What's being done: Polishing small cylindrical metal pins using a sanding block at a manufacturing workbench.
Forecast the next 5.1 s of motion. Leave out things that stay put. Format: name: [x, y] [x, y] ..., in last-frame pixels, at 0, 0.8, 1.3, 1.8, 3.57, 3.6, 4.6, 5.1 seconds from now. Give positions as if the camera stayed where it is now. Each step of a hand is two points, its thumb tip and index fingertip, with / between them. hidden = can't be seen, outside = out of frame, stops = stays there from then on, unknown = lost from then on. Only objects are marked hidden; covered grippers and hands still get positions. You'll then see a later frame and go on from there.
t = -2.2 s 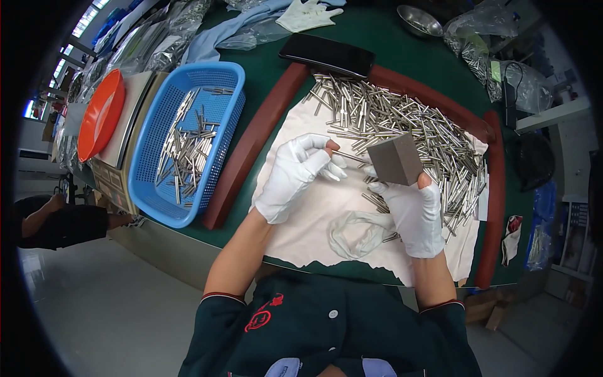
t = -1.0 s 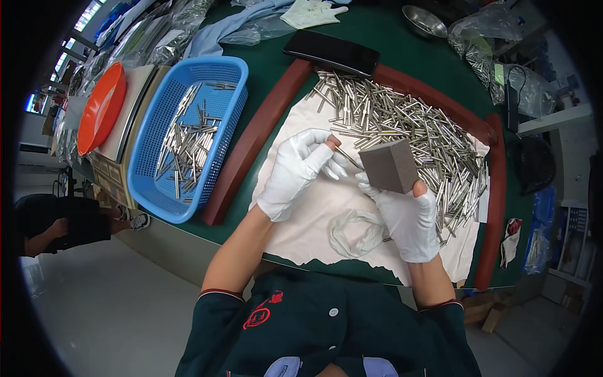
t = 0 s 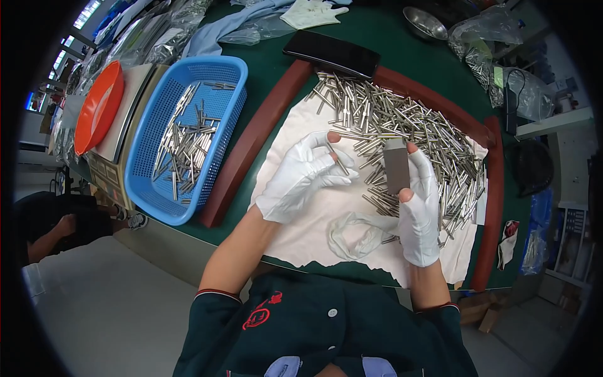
gray sanding block: [397, 166] [372, 170] [357, 183] [360, 183] [368, 183] [371, 181] [371, 186] [380, 182]
small metal pin: [336, 158] [330, 168] [337, 170] hidden [345, 185] [346, 186] [349, 181] [350, 187]
left hand: [333, 152]/[335, 138] [334, 190]/[328, 148] [328, 192]/[338, 146] [333, 192]/[344, 152] [340, 201]/[349, 164] [341, 202]/[348, 163] [342, 206]/[351, 163] [342, 209]/[353, 168]
right hand: [404, 189]/[402, 145] [365, 202]/[391, 147] [363, 217]/[366, 163] [353, 220]/[362, 165] [360, 212]/[374, 166] [361, 209]/[376, 164] [363, 211]/[372, 171] [375, 204]/[386, 168]

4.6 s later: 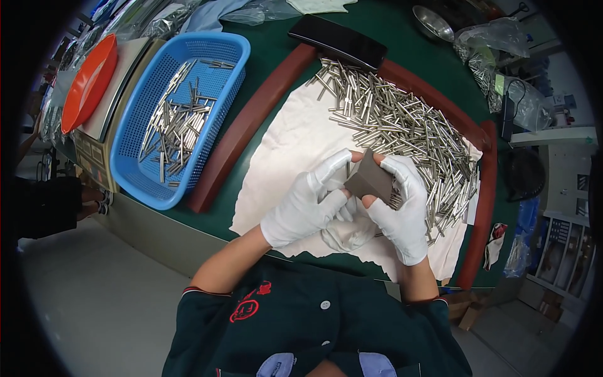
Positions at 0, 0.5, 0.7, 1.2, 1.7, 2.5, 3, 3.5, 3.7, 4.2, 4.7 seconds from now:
gray sanding block: [369, 178] [379, 175] [379, 178] [382, 180] [382, 178] [409, 174] [383, 169] [367, 174] [368, 177] [369, 176] [362, 179]
small metal pin: [348, 172] [348, 178] [347, 172] hidden hidden [366, 165] [342, 163] stops
left hand: [338, 196]/[351, 154] [338, 199]/[352, 159] [341, 196]/[350, 153] [342, 196]/[368, 158] [348, 194]/[374, 156] [352, 192]/[363, 143] [337, 184]/[341, 139] [338, 187]/[343, 144] [339, 189]/[343, 146] [339, 189]/[339, 144] [339, 189]/[338, 147]
right hand: [360, 203]/[372, 163] [372, 196]/[386, 161] [371, 197]/[386, 161] [375, 202]/[386, 164] [377, 201]/[389, 158] [397, 191]/[413, 156] [374, 189]/[391, 155] [360, 195]/[376, 160] [362, 196]/[377, 161] [359, 195]/[379, 162] [355, 197]/[376, 162]

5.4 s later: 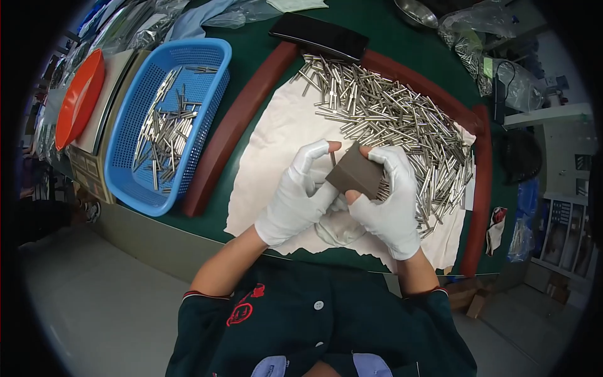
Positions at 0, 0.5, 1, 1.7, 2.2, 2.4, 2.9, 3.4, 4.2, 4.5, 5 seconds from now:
gray sanding block: [354, 172] [384, 156] [369, 164] [365, 165] [363, 165] [364, 165] [367, 163] [376, 155] [400, 147] [373, 154] [370, 161]
left hand: [330, 184]/[327, 141] [331, 181]/[331, 138] [331, 182]/[332, 137] [330, 188]/[342, 144] [331, 185]/[340, 141] [332, 186]/[341, 141] [330, 187]/[339, 141] [329, 180]/[330, 134] [347, 166]/[356, 160] [330, 163]/[337, 153] [317, 151]/[318, 152]
right hand: [350, 190]/[369, 153] [374, 171]/[389, 142] [361, 182]/[376, 148] [356, 190]/[368, 154] [355, 186]/[367, 151] [356, 188]/[367, 151] [361, 187]/[374, 150] [376, 172]/[381, 139] [430, 174]/[408, 132] [409, 160]/[360, 137] [366, 186]/[374, 145]

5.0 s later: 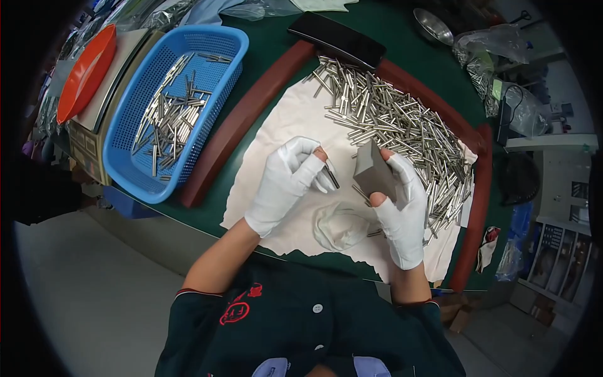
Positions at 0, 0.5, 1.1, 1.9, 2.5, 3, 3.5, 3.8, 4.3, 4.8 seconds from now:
gray sanding block: [374, 171] [374, 168] [376, 165] [375, 167] [359, 173] [355, 176] [358, 180] [363, 173] stops
small metal pin: [330, 174] [324, 164] [310, 158] [326, 161] [332, 161] [335, 165] [337, 170] [339, 172] [339, 168] [337, 168]
left hand: [322, 155]/[323, 156] [308, 138]/[312, 143] [319, 154]/[316, 139] [328, 178]/[329, 142] [328, 188]/[331, 142] [325, 178]/[342, 141] [329, 192]/[342, 153] [332, 189]/[347, 148] [331, 189]/[342, 144] [334, 188]/[342, 145]
right hand: [368, 195]/[379, 155] [360, 193]/[382, 152] [364, 189]/[385, 150] [362, 191]/[382, 151] [349, 199]/[367, 155] [344, 206]/[360, 159] [346, 204]/[365, 160] [353, 196]/[371, 158] stops

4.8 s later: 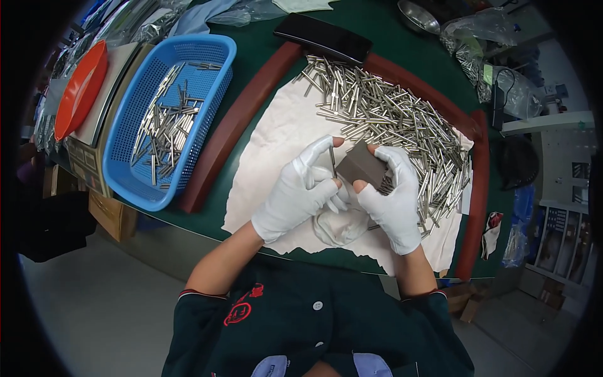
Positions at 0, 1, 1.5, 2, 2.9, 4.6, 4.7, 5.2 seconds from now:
gray sanding block: [362, 167] [353, 172] [357, 170] [355, 172] [358, 173] [359, 170] [361, 170] [345, 157]
small metal pin: [333, 163] [331, 158] [333, 161] [334, 161] [338, 163] [336, 161] [335, 167] [299, 138]
left hand: [331, 184]/[336, 140] [331, 185]/[332, 143] [331, 187]/[334, 142] [334, 185]/[336, 143] [330, 191]/[341, 148] [331, 188]/[340, 141] [330, 190]/[342, 145] [306, 162]/[294, 110]
right hand: [350, 185]/[368, 153] [348, 188]/[366, 156] [348, 190]/[366, 156] [350, 188]/[366, 155] [354, 192]/[367, 156] [350, 193]/[366, 158] [355, 190]/[370, 155] [338, 185]/[358, 140]

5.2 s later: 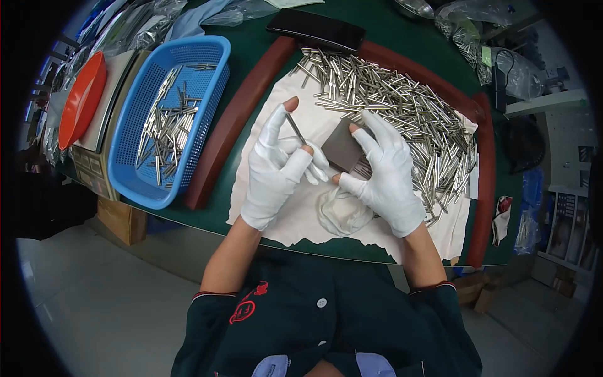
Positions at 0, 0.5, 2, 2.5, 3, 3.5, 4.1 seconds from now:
small metal pin: [296, 129] [314, 136] [347, 161] [342, 159] [337, 158] [321, 182] hidden
small white wiping cloth: [344, 212] [341, 211] [356, 181] [351, 181] [364, 178] [360, 216] [357, 216]
left hand: [305, 152]/[289, 102] [318, 159]/[312, 112] [348, 187]/[350, 143] [352, 191]/[352, 144] [335, 180]/[337, 136] [304, 207]/[321, 153] [150, 155]/[138, 129]
right hand: [340, 174]/[356, 128] [350, 217]/[365, 198] [355, 172]/[349, 168] [352, 169]/[356, 158] [365, 170]/[366, 152] [356, 208]/[358, 200] [350, 182]/[363, 130]

